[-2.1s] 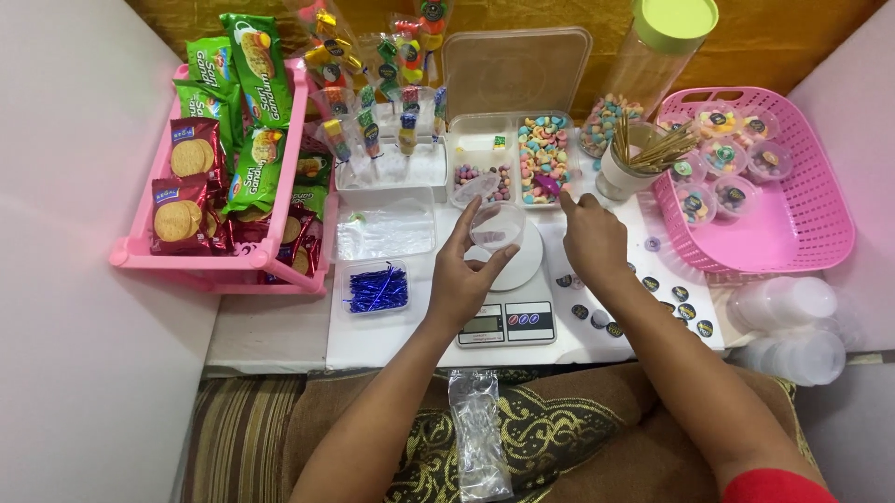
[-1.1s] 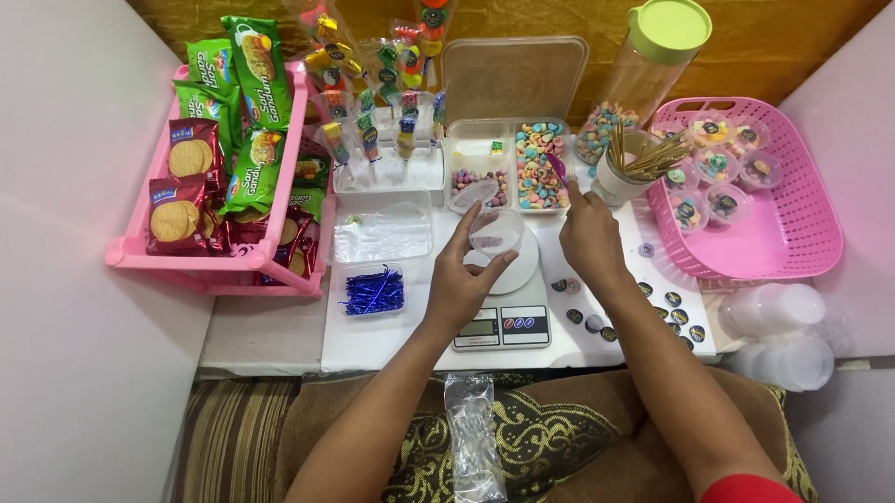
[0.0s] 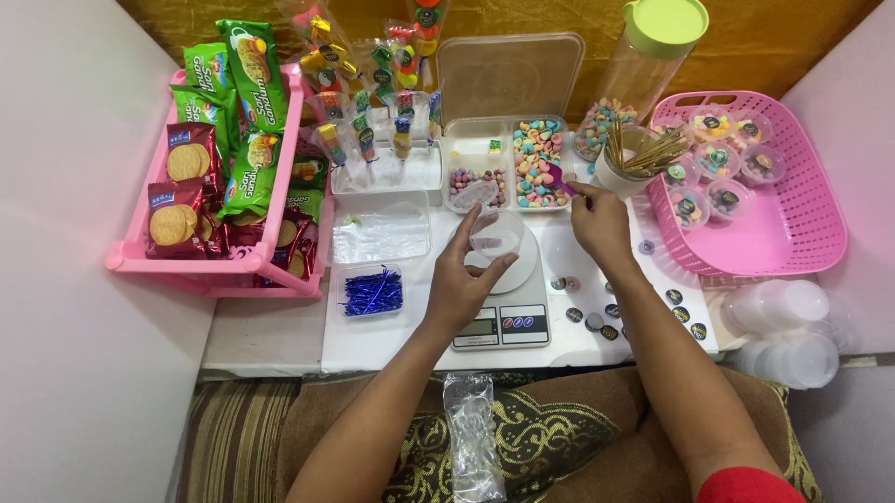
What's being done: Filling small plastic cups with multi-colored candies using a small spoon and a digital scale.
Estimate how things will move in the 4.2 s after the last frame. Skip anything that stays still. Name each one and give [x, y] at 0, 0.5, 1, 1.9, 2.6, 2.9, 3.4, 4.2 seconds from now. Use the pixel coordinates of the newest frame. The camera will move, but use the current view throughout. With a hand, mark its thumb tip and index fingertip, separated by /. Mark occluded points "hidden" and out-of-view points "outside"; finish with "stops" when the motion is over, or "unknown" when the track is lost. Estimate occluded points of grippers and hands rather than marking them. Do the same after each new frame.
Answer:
small purple spoon: [566, 186] [570, 187] [570, 185] [566, 187] [558, 188] [557, 172] [553, 180] [562, 166]

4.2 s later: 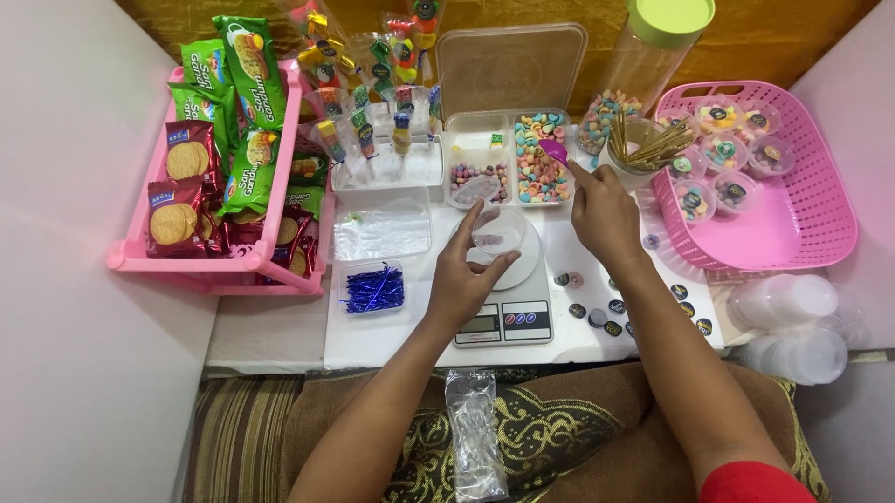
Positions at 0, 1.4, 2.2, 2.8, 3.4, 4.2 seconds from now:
small purple spoon: [564, 159] [566, 161] [565, 186] [564, 178] stops
right hand: [583, 190]/[569, 167] [586, 192]/[574, 169] [590, 202]/[573, 192] [587, 198]/[572, 184] stops

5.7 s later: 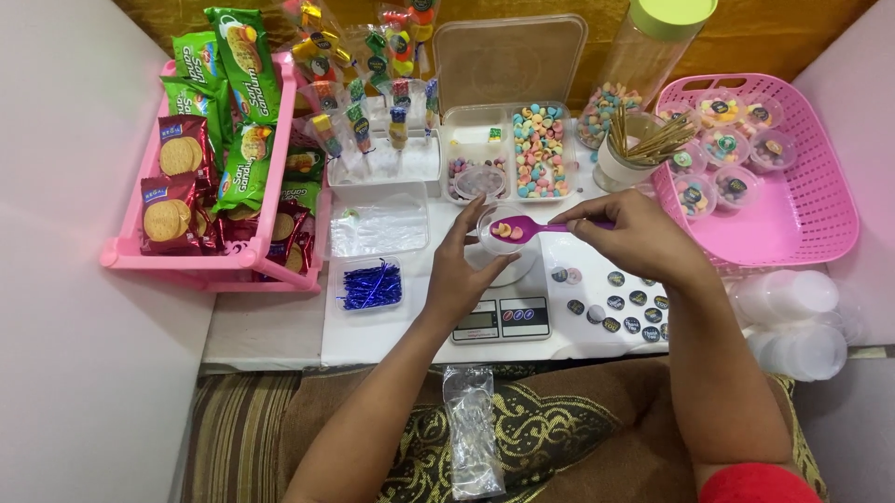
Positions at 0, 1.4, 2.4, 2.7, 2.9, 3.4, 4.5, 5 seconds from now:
small purple spoon: [543, 228] [546, 224] [556, 172] [557, 190] [556, 183] [558, 177] [569, 176] [559, 191]
right hand: [578, 232]/[560, 230] [579, 231]/[560, 226] [587, 198]/[566, 175] [577, 199]/[562, 192] [575, 195]/[563, 187] [575, 195]/[564, 184] [587, 181]/[574, 170] [595, 200]/[571, 190]

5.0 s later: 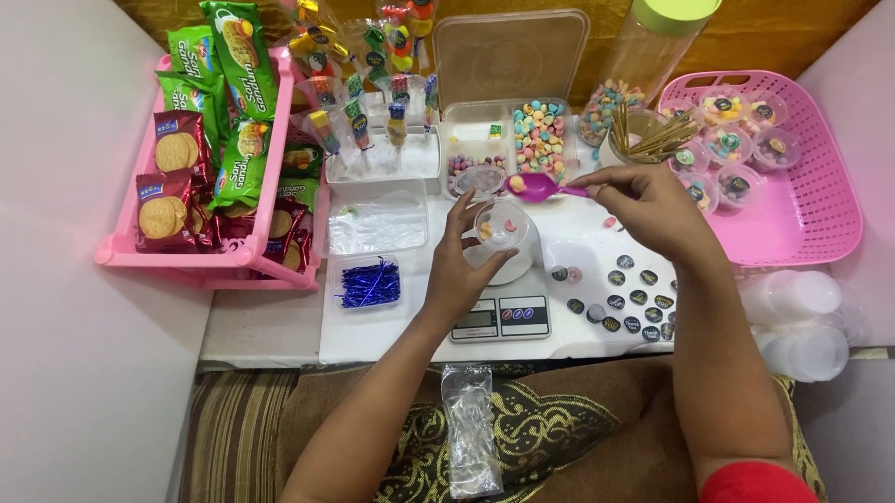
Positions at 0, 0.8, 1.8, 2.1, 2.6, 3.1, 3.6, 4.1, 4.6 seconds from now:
small purple spoon: [559, 189] [543, 193] [559, 146] [546, 127] [549, 148] [564, 159] [575, 183] [565, 179] [567, 182]
right hand: [596, 198]/[572, 188] [576, 204]/[548, 189] [579, 174]/[567, 155] [567, 158]/[552, 135] [575, 180]/[552, 158] [594, 192]/[576, 169] [594, 211]/[583, 191] [585, 194]/[570, 182] [588, 197]/[569, 185]

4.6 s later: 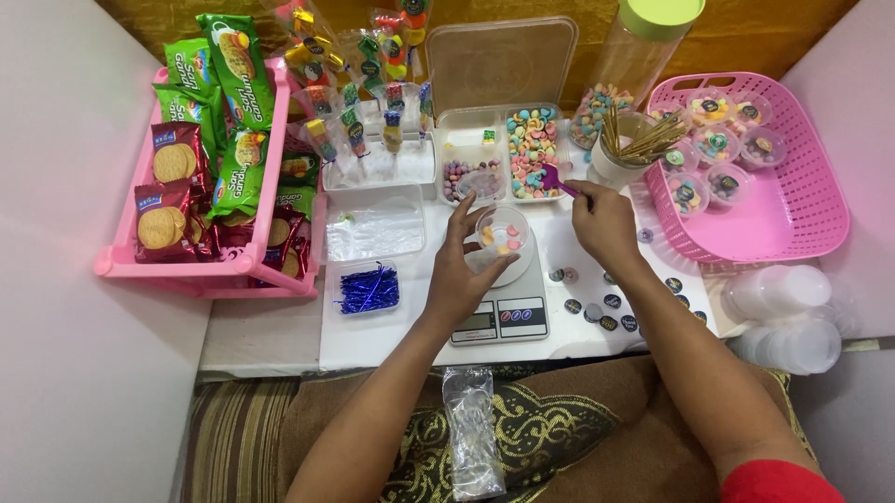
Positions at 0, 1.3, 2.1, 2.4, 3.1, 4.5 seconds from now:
small purple spoon: [561, 184] [571, 174] [552, 194] [540, 226] [542, 241] [562, 170]
right hand: [582, 199]/[563, 187] [597, 193]/[577, 179] [600, 208]/[570, 193] [582, 229]/[553, 223] [580, 241]/[554, 238] [587, 189]/[570, 177]

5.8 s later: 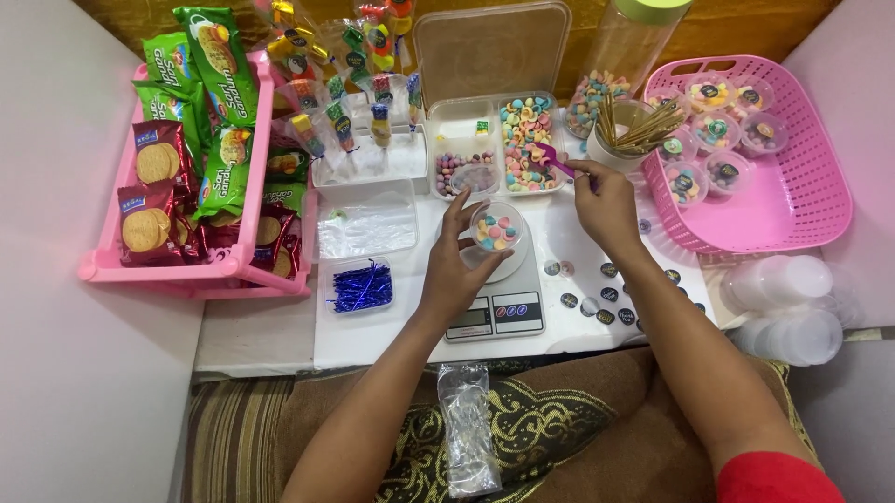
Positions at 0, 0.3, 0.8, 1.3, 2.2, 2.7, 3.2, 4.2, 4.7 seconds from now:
small purple spoon: [559, 165] [561, 166] [561, 163] [544, 211] [544, 218] [544, 218] [543, 219] [534, 234] [533, 235]
right hand: [584, 179]/[565, 166] [584, 182]/[565, 170] [586, 176]/[567, 165] [586, 211]/[558, 203] [589, 222]/[560, 217] [589, 222]/[562, 217] [590, 225]/[562, 221] [573, 234]/[552, 232] [570, 239]/[554, 237]

